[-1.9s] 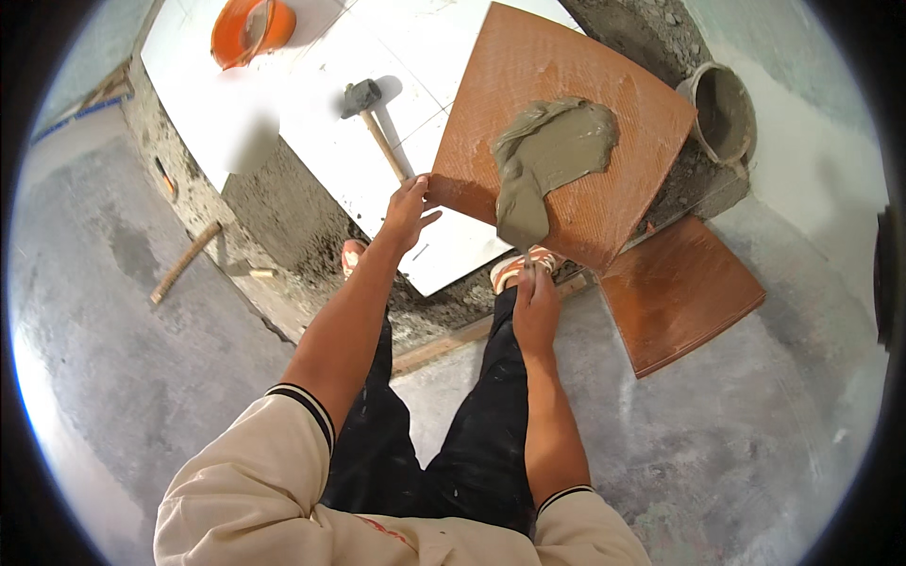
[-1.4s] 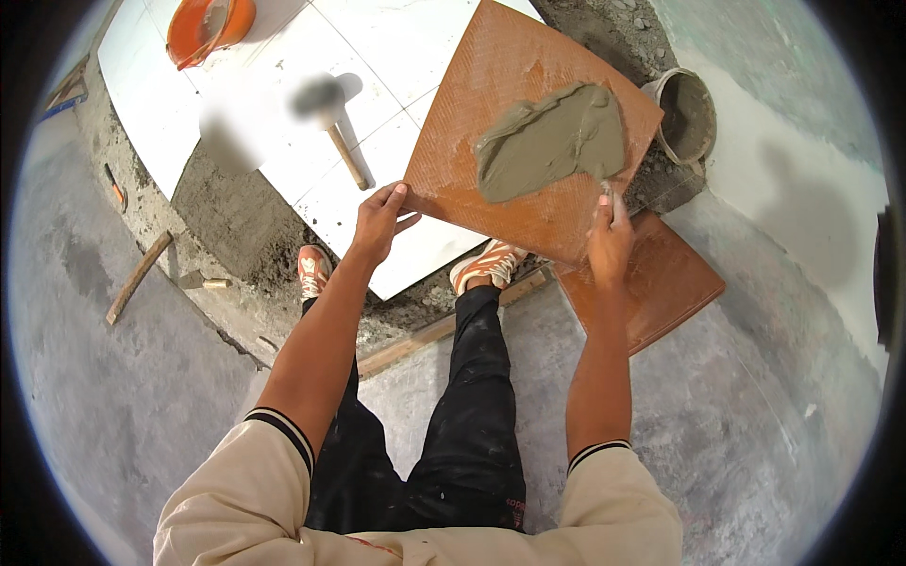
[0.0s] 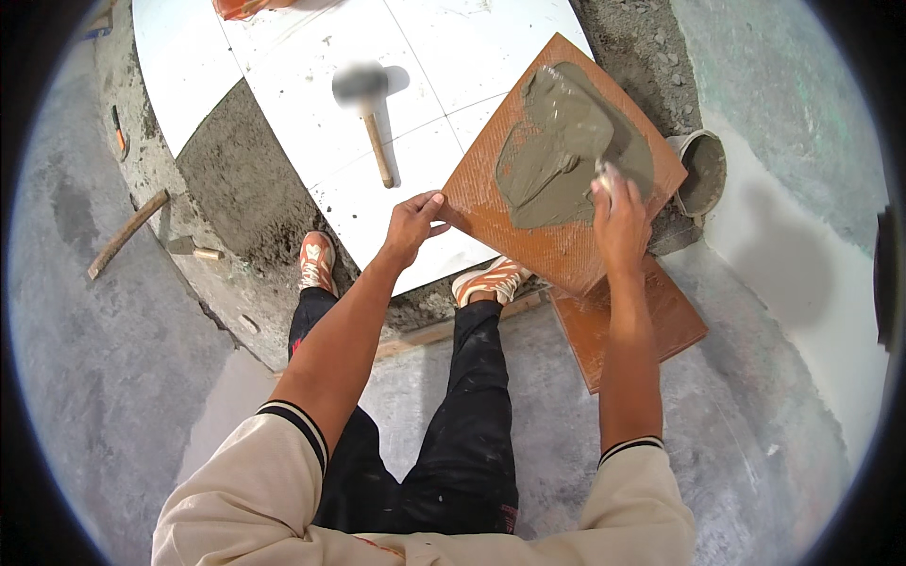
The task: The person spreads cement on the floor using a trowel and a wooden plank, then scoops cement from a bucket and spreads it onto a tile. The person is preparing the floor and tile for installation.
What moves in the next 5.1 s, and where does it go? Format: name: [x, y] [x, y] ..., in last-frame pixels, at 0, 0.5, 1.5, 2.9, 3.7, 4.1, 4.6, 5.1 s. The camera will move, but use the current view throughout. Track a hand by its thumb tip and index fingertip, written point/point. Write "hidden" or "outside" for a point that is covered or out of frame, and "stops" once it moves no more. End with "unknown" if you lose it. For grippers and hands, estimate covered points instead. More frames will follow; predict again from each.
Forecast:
steel trowel with wooden handle: [592, 144] [629, 163] [589, 115] [648, 236] [646, 216] [642, 219] [554, 126] [585, 159]
terracotta-backed tile coated with cement: [561, 164] [571, 167] [568, 170] [585, 187] [582, 177] [579, 169] [558, 163] [550, 167]
left hand: [440, 196]/[447, 197] [431, 195]/[436, 195] [431, 194]/[436, 194] [408, 192]/[414, 191] [418, 194]/[423, 193] [426, 195]/[429, 194] [433, 196]/[440, 198] [435, 196]/[442, 199]
right hand: [598, 188]/[609, 172] [642, 200]/[649, 191] [615, 147]/[620, 139] [635, 252]/[648, 249] [639, 234]/[617, 234] [628, 238]/[610, 238] [558, 153]/[549, 165] [603, 191]/[594, 194]

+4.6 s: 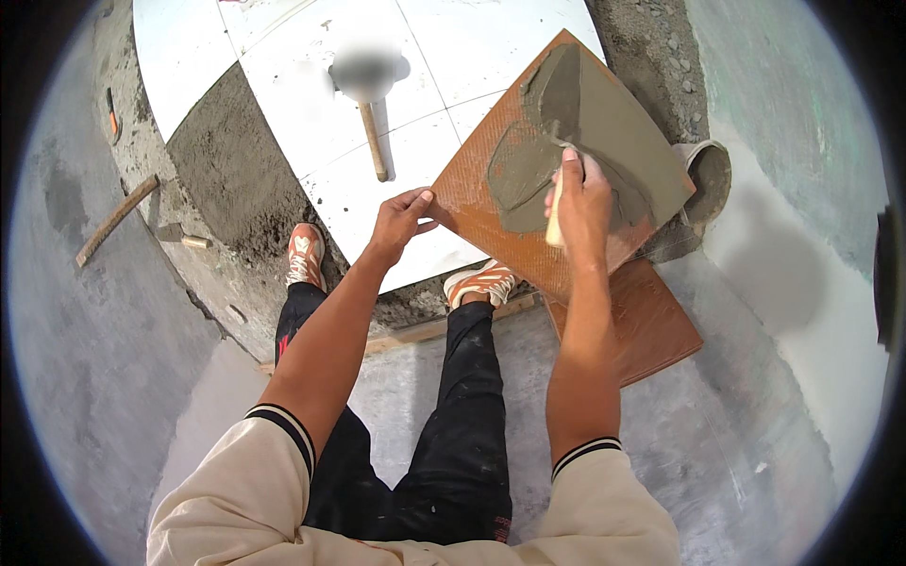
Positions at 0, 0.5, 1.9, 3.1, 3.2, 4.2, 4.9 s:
steel trowel with wooden handle: [562, 127] [592, 163] [573, 293] [467, 255] [465, 255] [474, 188] [419, 278]
left hand: [428, 193]/[435, 195] [430, 194]/[437, 196] [412, 198]/[419, 199] [360, 201]/[389, 207] [355, 205]/[384, 210] [326, 337]/[317, 325] [316, 344]/[304, 328]
right hand: [564, 156]/[554, 168] [609, 199]/[598, 200] [564, 325]/[559, 322] [470, 296]/[486, 281] [468, 297]/[484, 283] [489, 227]/[509, 218] [433, 301]/[420, 310]

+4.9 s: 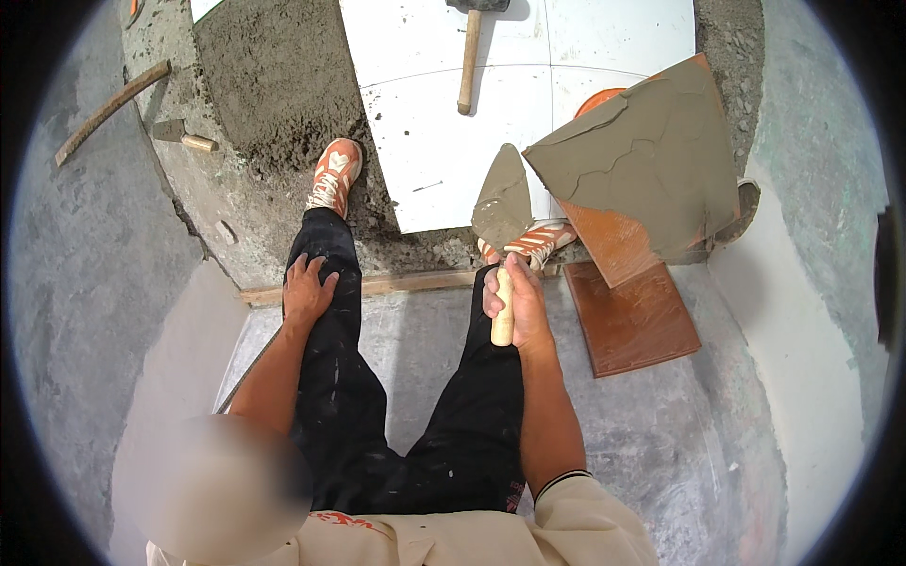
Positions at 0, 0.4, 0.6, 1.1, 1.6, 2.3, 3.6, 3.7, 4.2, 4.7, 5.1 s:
steel trowel with wooden handle: [503, 226] [618, 148] [695, 154] [584, 161] [560, 216] [579, 236] [664, 229] [675, 225] [673, 213] [602, 251] [601, 267]
left hand: [334, 278]/[321, 258] [332, 275]/[319, 256] [331, 275]/[315, 254] [329, 282]/[311, 256] [361, 266]/[353, 242] [365, 249]/[362, 223] [385, 266]/[380, 245] [386, 268]/[380, 247] [384, 259]/[379, 237] [379, 243]/[377, 219] [380, 238]/[381, 218]
right hand: [517, 254]/[494, 260] [623, 175]/[598, 175] [686, 181]/[667, 173] [561, 196]/[569, 200] [536, 239]/[531, 237] [549, 262]/[558, 267] [658, 232]/[644, 222] [669, 229]/[656, 226] [651, 217]/[655, 225] [573, 259]/[573, 264] [576, 276]/[570, 271]

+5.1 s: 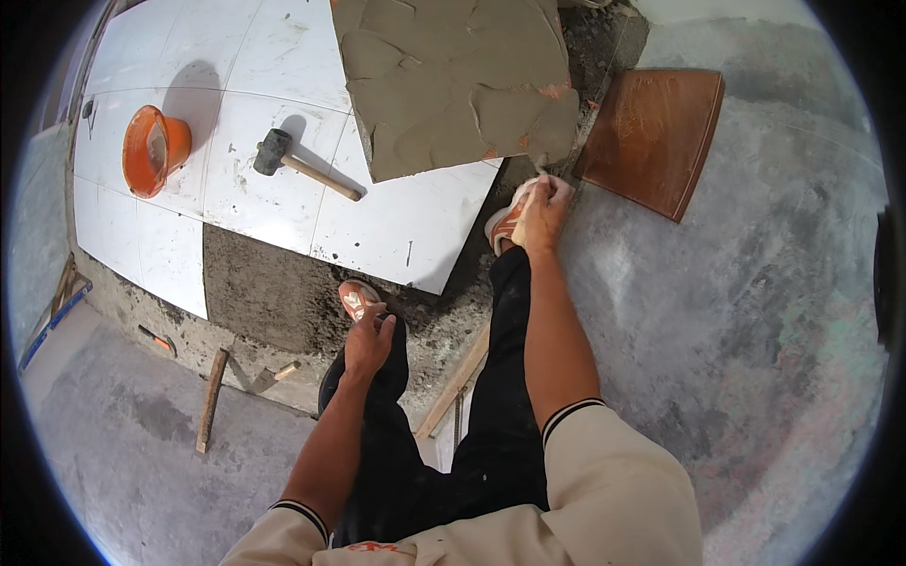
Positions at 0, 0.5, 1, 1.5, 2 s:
steel trowel with wooden handle: [549, 149] [535, 175] [577, 143] [582, 168] [538, 146]
left hand: [391, 319]/[383, 307] [395, 320]/[386, 307] [409, 322]/[397, 311] [418, 322]/[406, 311] [406, 321]/[395, 309]
right hand: [541, 180]/[539, 182] [534, 214]/[524, 216] [579, 178]/[588, 176] [588, 190]/[582, 192] [539, 178]/[547, 178]

